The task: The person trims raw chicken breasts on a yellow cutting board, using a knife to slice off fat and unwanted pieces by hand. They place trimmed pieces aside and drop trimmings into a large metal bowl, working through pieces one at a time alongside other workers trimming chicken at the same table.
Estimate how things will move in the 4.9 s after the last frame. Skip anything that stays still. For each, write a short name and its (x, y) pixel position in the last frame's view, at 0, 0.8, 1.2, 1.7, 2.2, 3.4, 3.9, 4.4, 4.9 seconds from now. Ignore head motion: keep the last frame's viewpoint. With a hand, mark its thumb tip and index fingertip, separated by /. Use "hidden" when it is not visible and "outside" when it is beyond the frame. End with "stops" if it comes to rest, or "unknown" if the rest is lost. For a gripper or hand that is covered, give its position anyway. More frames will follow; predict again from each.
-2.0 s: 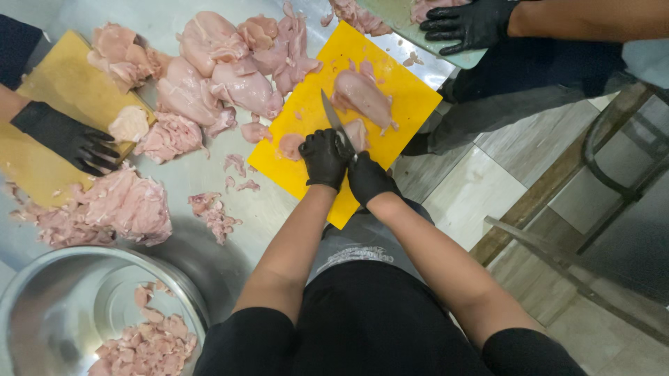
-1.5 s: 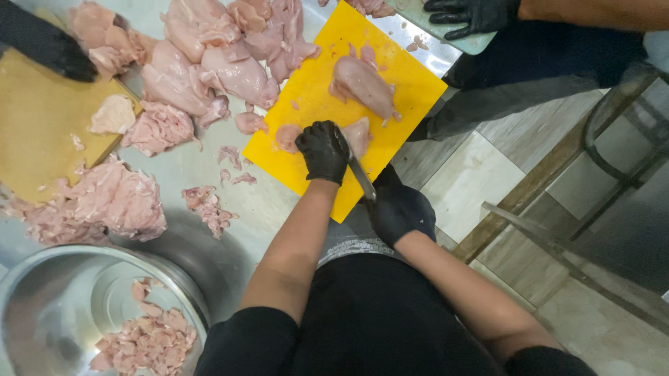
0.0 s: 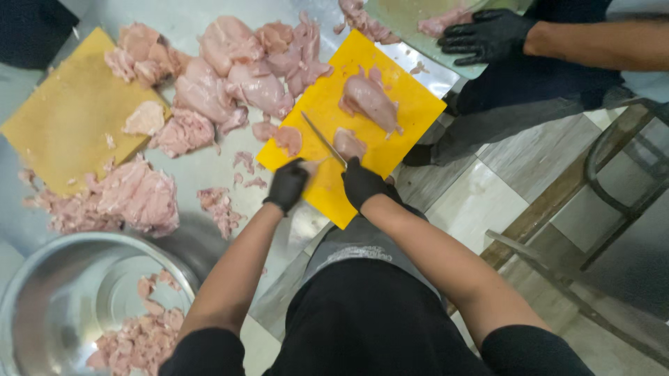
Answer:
kitchen knife: (328, 144) (402, 165) (406, 160) (394, 169) (368, 175) (365, 212) (386, 201) (369, 189) (350, 169)
small raw chicken chunk: (349, 144) (349, 144) (349, 161) (350, 153) (349, 155) (346, 158) (344, 155) (348, 150) (349, 152)
left hand: (307, 165)/(310, 164) (303, 109)/(272, 89) (347, 173)/(349, 156) (337, 148)/(329, 154) (346, 150)/(341, 151) (335, 146)/(326, 146) (337, 159)/(332, 149) (331, 161)/(318, 147) (346, 164)/(337, 159)
right hand: (343, 172)/(352, 166) (416, 203)/(421, 189) (412, 201)/(413, 198) (398, 203)/(407, 194) (378, 207)/(384, 181) (383, 237)/(393, 217) (407, 230)/(403, 213) (385, 219)/(383, 189) (376, 182)/(374, 190)

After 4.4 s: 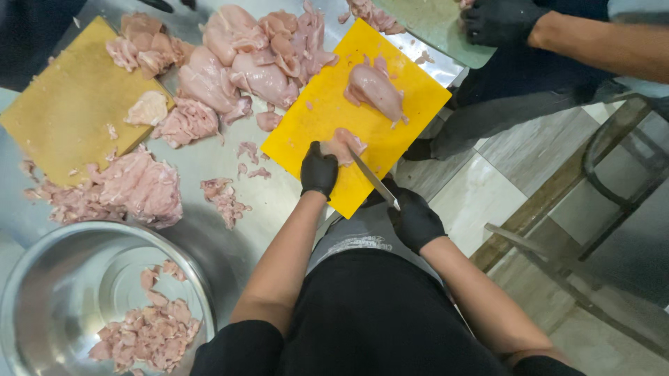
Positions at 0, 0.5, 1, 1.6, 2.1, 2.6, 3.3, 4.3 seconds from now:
kitchen knife: (373, 179) (353, 160) (375, 179) (392, 189) (416, 179) (403, 170) (379, 153) (387, 157)
thin raw chicken slice: (331, 149) (338, 147) (311, 144) hidden hidden hidden hidden hidden
left hand: (334, 153)/(320, 139) (348, 155)/(339, 151) (315, 144)/(305, 139) (359, 156)/(354, 144) (356, 147)/(342, 134) (361, 144)/(353, 133) (344, 148)/(348, 134) (373, 88)/(383, 59)
right hand: (389, 209)/(387, 179) (379, 173)/(376, 181) (397, 194)/(391, 184) (415, 217)/(414, 192) (433, 204)/(440, 192) (421, 201)/(429, 193) (391, 185)/(404, 178) (398, 186)/(405, 182)

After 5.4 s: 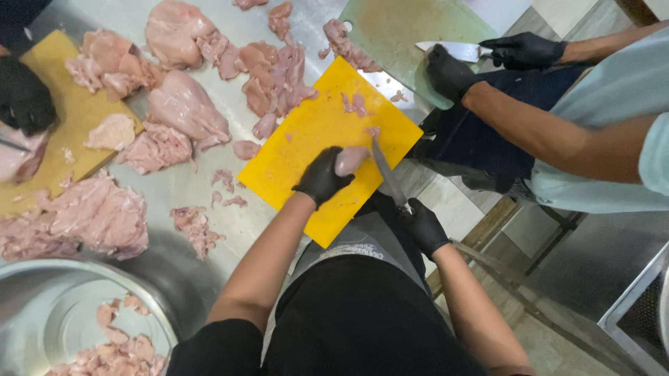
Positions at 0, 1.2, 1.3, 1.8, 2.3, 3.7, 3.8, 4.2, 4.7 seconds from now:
kitchen knife: (390, 180) (327, 154) (332, 165) (320, 174) (336, 202) (339, 191) (338, 195) (339, 198) (339, 189)
raw chicken breast: (351, 160) (346, 158) (347, 159) (343, 161) (343, 172) stops
thin raw chicken slice: hidden hidden hidden hidden (326, 190) (316, 195) (315, 197) (319, 198) (318, 202)
left hand: (350, 176)/(343, 153) (324, 164)/(319, 165) (325, 164)/(320, 166) (317, 166)/(311, 166) (337, 195)/(320, 184) (318, 193)/(317, 193) (318, 194)/(320, 198) (320, 195)/(322, 198) (319, 197)/(322, 203)
right hand: (399, 213)/(408, 198) (335, 185)/(344, 186) (340, 201)/(352, 200) (327, 210)/(336, 207) (355, 204)/(347, 194) (363, 231)/(369, 220) (362, 229)/(366, 223) (360, 228)/(369, 221) (363, 226)/(373, 219)

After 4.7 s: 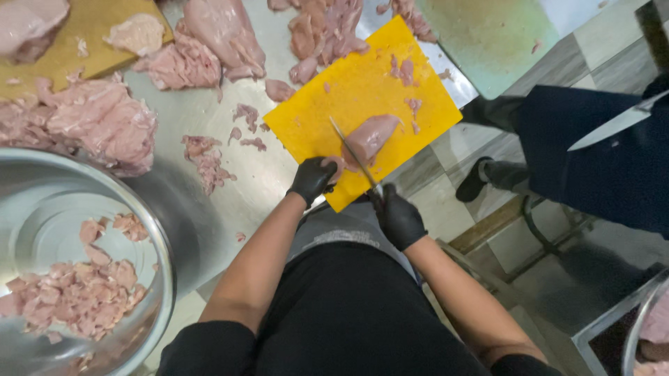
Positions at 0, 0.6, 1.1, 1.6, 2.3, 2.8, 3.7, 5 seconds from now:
kitchen knife: (358, 160) (397, 151) (380, 165) (347, 136) (347, 141) (359, 185) (355, 133) (375, 156)
thin raw chicken slice: (332, 168) (327, 39) hidden hidden hidden hidden hidden hidden
left hand: (336, 164)/(336, 171) (339, 79)/(315, 57) (348, 144)/(341, 146) (347, 150)/(340, 148) (340, 142)/(333, 142) (336, 128)/(327, 130) (322, 136)/(319, 130) (350, 128)/(343, 130)
right hand: (374, 202)/(384, 198) (399, 191)/(403, 191) (396, 192)/(402, 196) (365, 165)/(372, 170) (355, 170)/(362, 180) (368, 216)/(374, 192) (362, 184)/(370, 179) (379, 188)/(389, 194)

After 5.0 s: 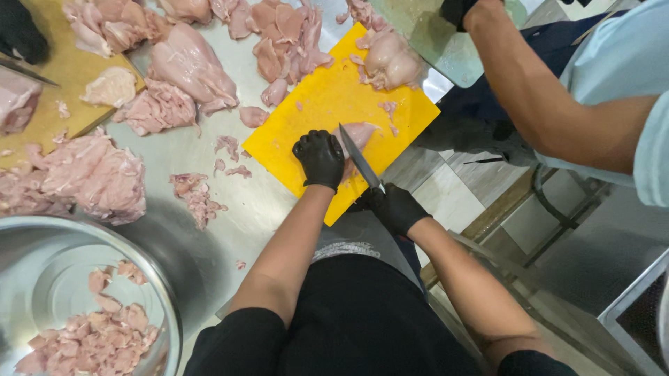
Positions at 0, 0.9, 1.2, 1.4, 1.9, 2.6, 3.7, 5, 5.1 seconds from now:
kitchen knife: (362, 162) (350, 189) (367, 209) (386, 197) (368, 165) (341, 130) (346, 137) (387, 206) (386, 190)
thin raw chicken slice: hidden hidden (332, 140) (324, 147) (249, 121) stops
thin raw chicken slice: hidden hidden hidden hidden hidden hidden hidden (332, 144) (318, 132)
left hand: (333, 138)/(326, 141) (334, 140)/(324, 139) (338, 139)/(326, 124) (325, 149)/(323, 141) (345, 136)/(338, 137) (342, 144)/(335, 142) (348, 149)/(339, 146) (333, 146)/(329, 138) (321, 135)/(321, 132)
right hand: (370, 194)/(382, 198) (358, 213)/(361, 189) (384, 238)/(386, 233) (404, 231)/(400, 224) (372, 196)/(374, 205) (345, 166)/(353, 173) (348, 175)/(350, 181) (405, 237)/(405, 244) (399, 222)/(399, 222)

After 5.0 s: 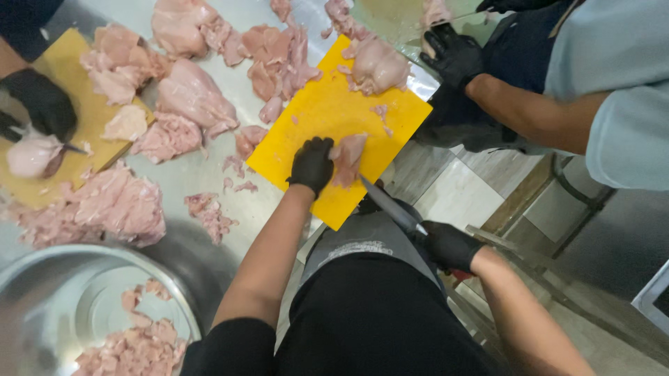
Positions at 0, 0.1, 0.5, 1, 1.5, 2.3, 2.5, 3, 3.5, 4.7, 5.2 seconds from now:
kitchen knife: (392, 207) (389, 191) (347, 148) (377, 155) (391, 170) (375, 146) (373, 147) (348, 169) (324, 143) (393, 197) (401, 190)
raw chicken breast: (349, 157) (349, 157) (349, 157) (349, 157) (339, 155) (347, 127) (344, 142) (334, 151) (341, 145) (349, 147) (334, 159)
thin raw chicken slice: (333, 153) (319, 142) (301, 158) hidden hidden hidden hidden hidden hidden hidden hidden
left hand: (334, 154)/(330, 146) (322, 145)/(322, 142) (295, 157)/(304, 151) (303, 103)/(281, 92) (330, 149)/(326, 139) (353, 131)/(349, 127) (338, 152)/(335, 142) (279, 158)/(270, 157) (331, 161)/(326, 151) (346, 151)/(348, 131) (332, 160)/(334, 155)
right hand: (413, 235)/(414, 242) (405, 221)/(405, 221) (362, 205)/(369, 196) (380, 199)/(382, 201) (396, 209)/(396, 205) (392, 183)/(397, 178) (386, 192)/(392, 182) (371, 196)/(379, 190) (344, 168)/(351, 162) (416, 225)/(422, 217) (422, 222)/(424, 219)

